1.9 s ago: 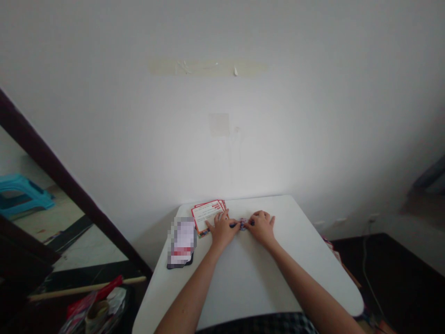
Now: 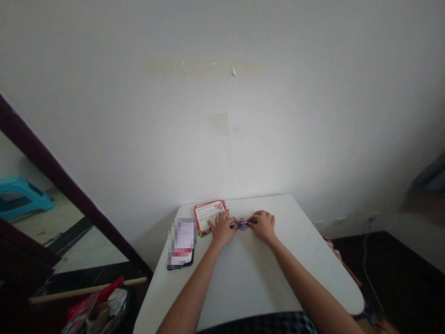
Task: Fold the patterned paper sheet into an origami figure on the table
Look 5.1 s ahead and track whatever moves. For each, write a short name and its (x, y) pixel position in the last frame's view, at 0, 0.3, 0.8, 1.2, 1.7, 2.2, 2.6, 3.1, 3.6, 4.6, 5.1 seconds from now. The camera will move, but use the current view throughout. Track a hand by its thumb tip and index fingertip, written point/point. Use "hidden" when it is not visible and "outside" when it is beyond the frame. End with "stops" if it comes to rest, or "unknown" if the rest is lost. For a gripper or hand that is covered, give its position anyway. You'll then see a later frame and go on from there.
folded blue patterned origami paper: (242, 225) (243, 224) (243, 224) (244, 223) (243, 223) (244, 224) (244, 223) (243, 223) (242, 224) (253, 220) (249, 221)
right hand: (250, 223)/(248, 222) (251, 224)/(248, 222) (246, 222)/(248, 222) (246, 223)/(249, 222) (248, 224)/(249, 221) (248, 223)/(249, 222) (246, 224)/(249, 221) (250, 225)/(249, 222) (250, 226)/(248, 222) (260, 221)/(261, 221) (254, 224)/(253, 220)

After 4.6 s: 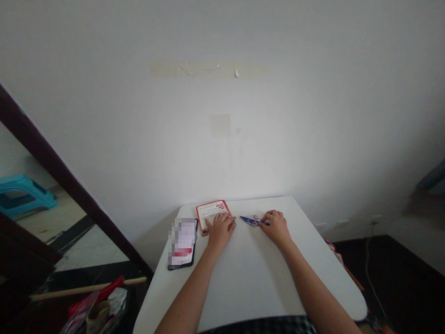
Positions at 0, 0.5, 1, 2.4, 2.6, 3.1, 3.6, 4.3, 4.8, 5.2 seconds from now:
folded blue patterned origami paper: (254, 222) (250, 223) (248, 223) stops
left hand: (234, 225)/(236, 219) (238, 227)/(242, 219) (246, 232)/(249, 223) (243, 231)/(243, 223) stops
right hand: (261, 223)/(262, 223) (255, 225)/(254, 222) (253, 224)/(251, 224) (250, 230)/(244, 224) (249, 228)/(244, 224) (246, 230)/(243, 228) (247, 228)/(245, 228) (248, 225)/(246, 227) (249, 224)/(248, 226) (250, 225)/(250, 225)

